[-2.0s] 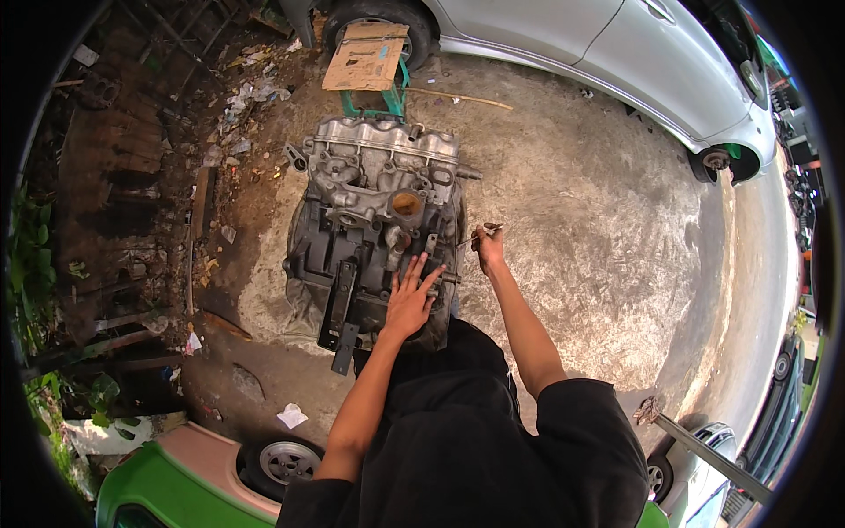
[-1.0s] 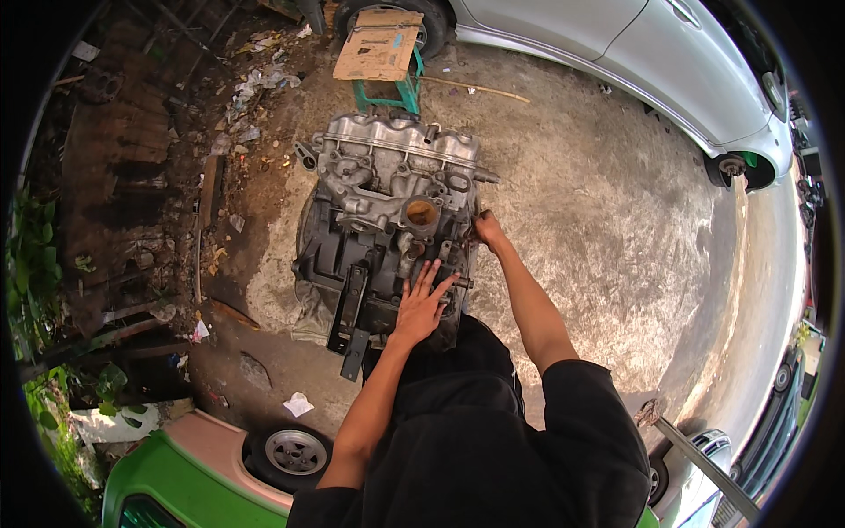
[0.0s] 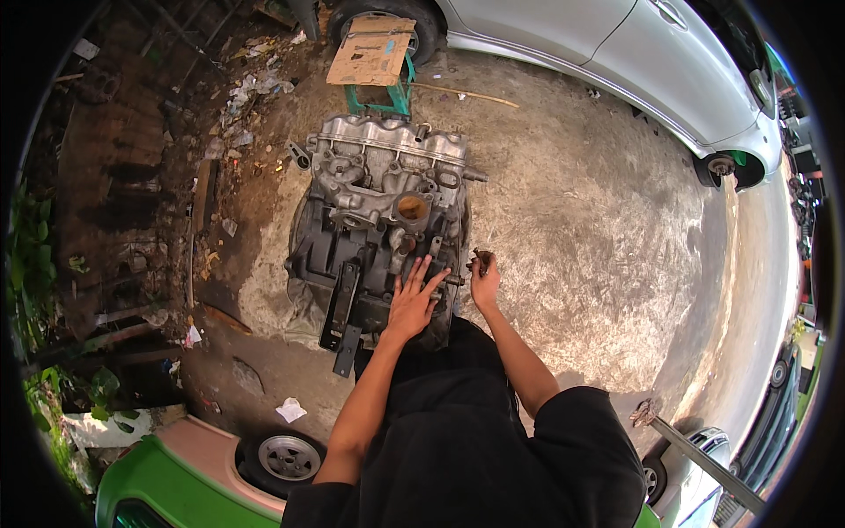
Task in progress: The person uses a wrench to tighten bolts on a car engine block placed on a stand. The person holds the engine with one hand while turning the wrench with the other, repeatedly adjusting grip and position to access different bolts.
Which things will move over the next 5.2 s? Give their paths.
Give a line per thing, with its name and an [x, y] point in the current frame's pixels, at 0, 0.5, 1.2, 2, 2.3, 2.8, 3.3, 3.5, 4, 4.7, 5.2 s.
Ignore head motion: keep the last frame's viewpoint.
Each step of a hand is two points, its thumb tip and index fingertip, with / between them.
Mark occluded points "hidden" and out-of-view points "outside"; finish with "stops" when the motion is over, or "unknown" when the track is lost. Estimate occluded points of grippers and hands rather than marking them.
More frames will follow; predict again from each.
dark metal wrench set: [479, 261] [486, 242] [464, 236] [464, 250] [473, 265] [485, 247] [469, 234] stops
right hand: [476, 259]/[480, 255] [487, 228]/[479, 238] [459, 221]/[457, 235] [457, 245]/[463, 240] [468, 262]/[475, 258] [476, 241]/[479, 249] [461, 224]/[465, 237] [457, 223]/[467, 234] [461, 222]/[460, 235] [458, 227]/[466, 228] [456, 233]/[465, 233]

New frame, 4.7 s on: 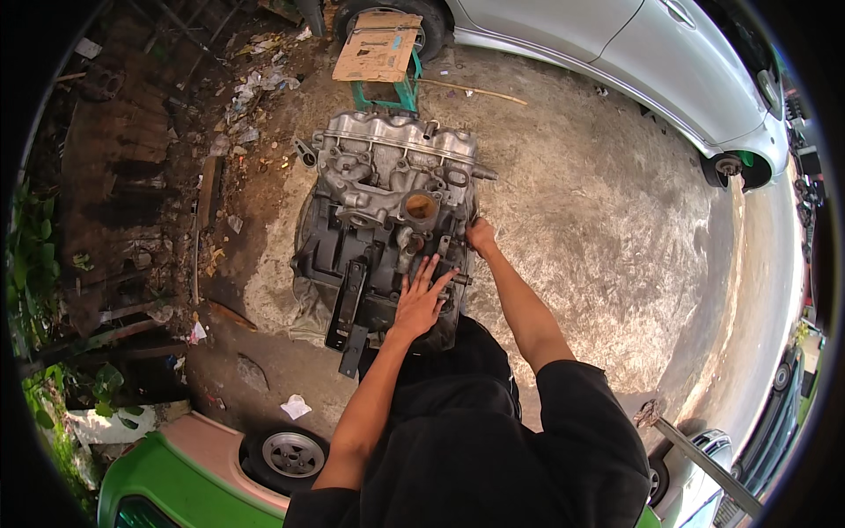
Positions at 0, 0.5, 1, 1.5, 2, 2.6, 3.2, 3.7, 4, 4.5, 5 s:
dark metal wrench set: [471, 227] [472, 230] [482, 259] [497, 241] [478, 230] [474, 223] [471, 267] [495, 241] [486, 233] [473, 228] [473, 230]
right hand: [465, 225]/[473, 227] [464, 231]/[473, 231] [479, 256]/[485, 254] [490, 231]/[488, 234] [470, 216]/[469, 228] [468, 216]/[475, 221] [467, 265]/[472, 260] [490, 235]/[489, 239] [484, 222]/[480, 234] [466, 217]/[465, 227] [461, 221]/[469, 228]

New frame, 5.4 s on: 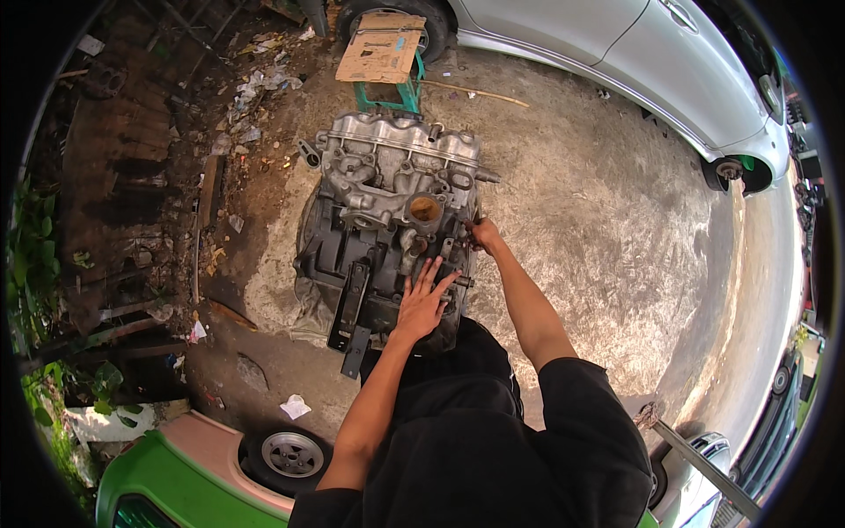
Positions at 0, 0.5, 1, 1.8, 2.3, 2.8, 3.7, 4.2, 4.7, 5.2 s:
dark metal wrench set: [475, 230] [469, 263] [495, 254] [477, 232] [479, 243] [476, 237] [468, 261] [496, 250] [485, 228] [478, 231]
right hand: [463, 221]/[469, 231] [459, 257]/[469, 253] [485, 251]/[492, 247] [473, 223]/[469, 229] [478, 230]/[473, 233] [469, 229]/[464, 232] [461, 258]/[467, 248] [489, 249]/[497, 246] [476, 224]/[486, 224] [470, 223]/[475, 224]

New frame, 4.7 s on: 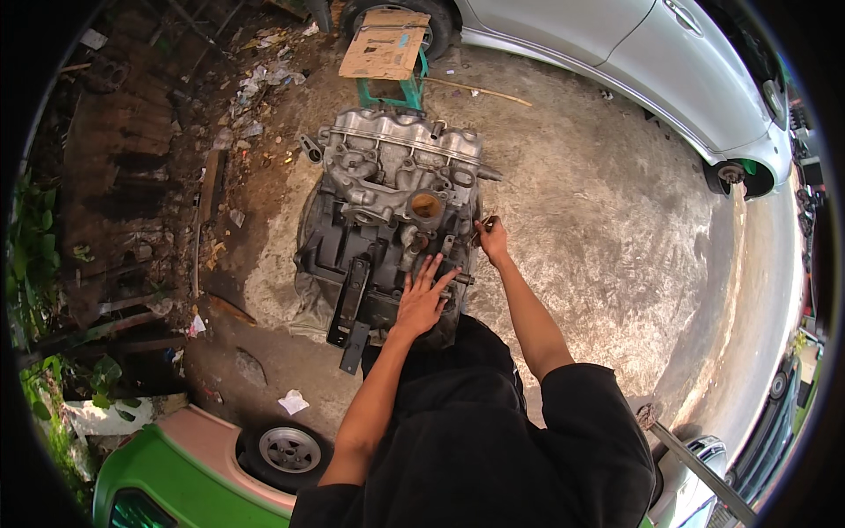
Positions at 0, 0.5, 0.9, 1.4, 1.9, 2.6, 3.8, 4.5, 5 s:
dark metal wrench set: [486, 226] [479, 229] [476, 225] [469, 263] [492, 250] [483, 239] [478, 237] [476, 234] [495, 255]
right hand: [477, 221]/[487, 222] [471, 221]/[476, 222] [466, 222]/[466, 220] [465, 258]/[471, 254] [481, 247]/[484, 242] [479, 226]/[478, 228] [469, 228]/[467, 231] [469, 233]/[477, 228] [487, 252]/[491, 247]

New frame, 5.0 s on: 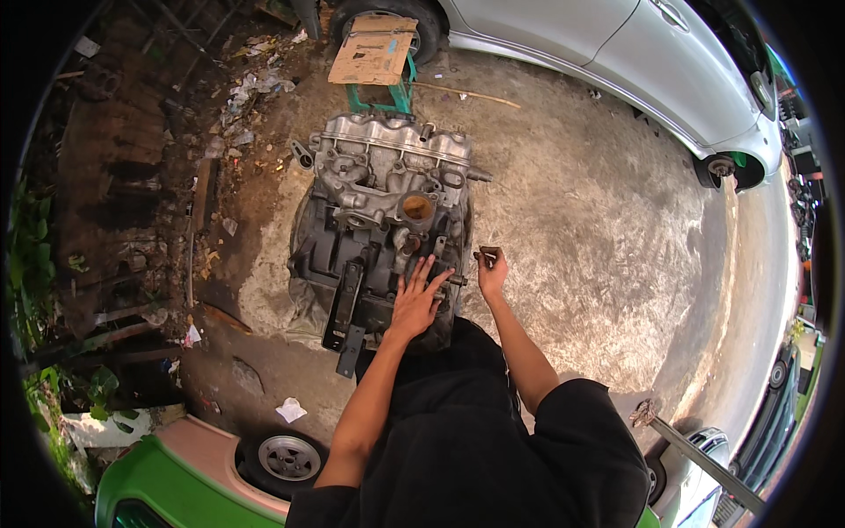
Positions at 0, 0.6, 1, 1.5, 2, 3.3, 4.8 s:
dark metal wrench set: [487, 256] [478, 231] [472, 228] [471, 233] [468, 226] [489, 260] [466, 231]
right hand: [480, 254]/[483, 248] [473, 225]/[478, 228] [464, 223]/[473, 226] [467, 226]/[471, 230] [460, 224]/[467, 221] [481, 256]/[484, 255] [461, 225]/[462, 230]

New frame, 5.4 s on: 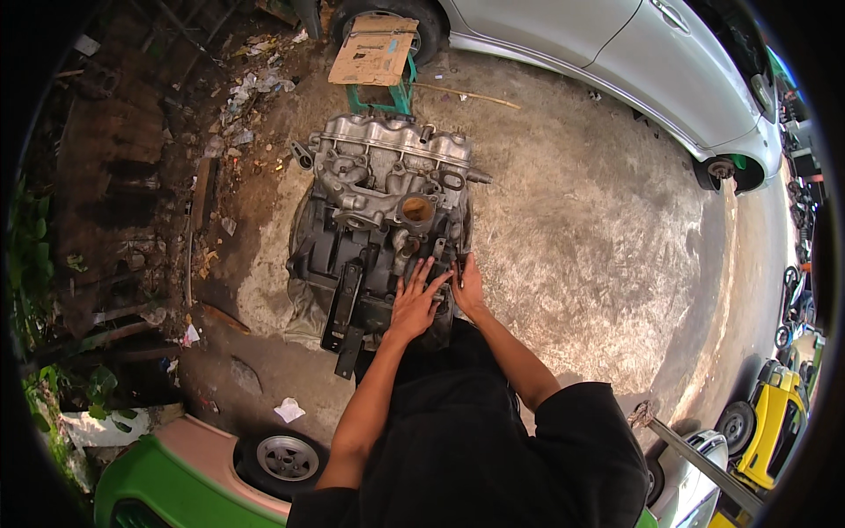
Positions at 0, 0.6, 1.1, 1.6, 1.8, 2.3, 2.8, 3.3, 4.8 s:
dark metal wrench set: [459, 271] [493, 250] [478, 237] [470, 230] [467, 228] [464, 249] [478, 254] [483, 239] [468, 234]
right hand: [454, 264]/[462, 257] [486, 245]/[485, 243] [480, 222]/[472, 235] [465, 218]/[465, 229] [461, 217]/[464, 225] [457, 239]/[462, 241] [474, 248]/[476, 249] [485, 225]/[475, 240] [463, 231]/[462, 238]

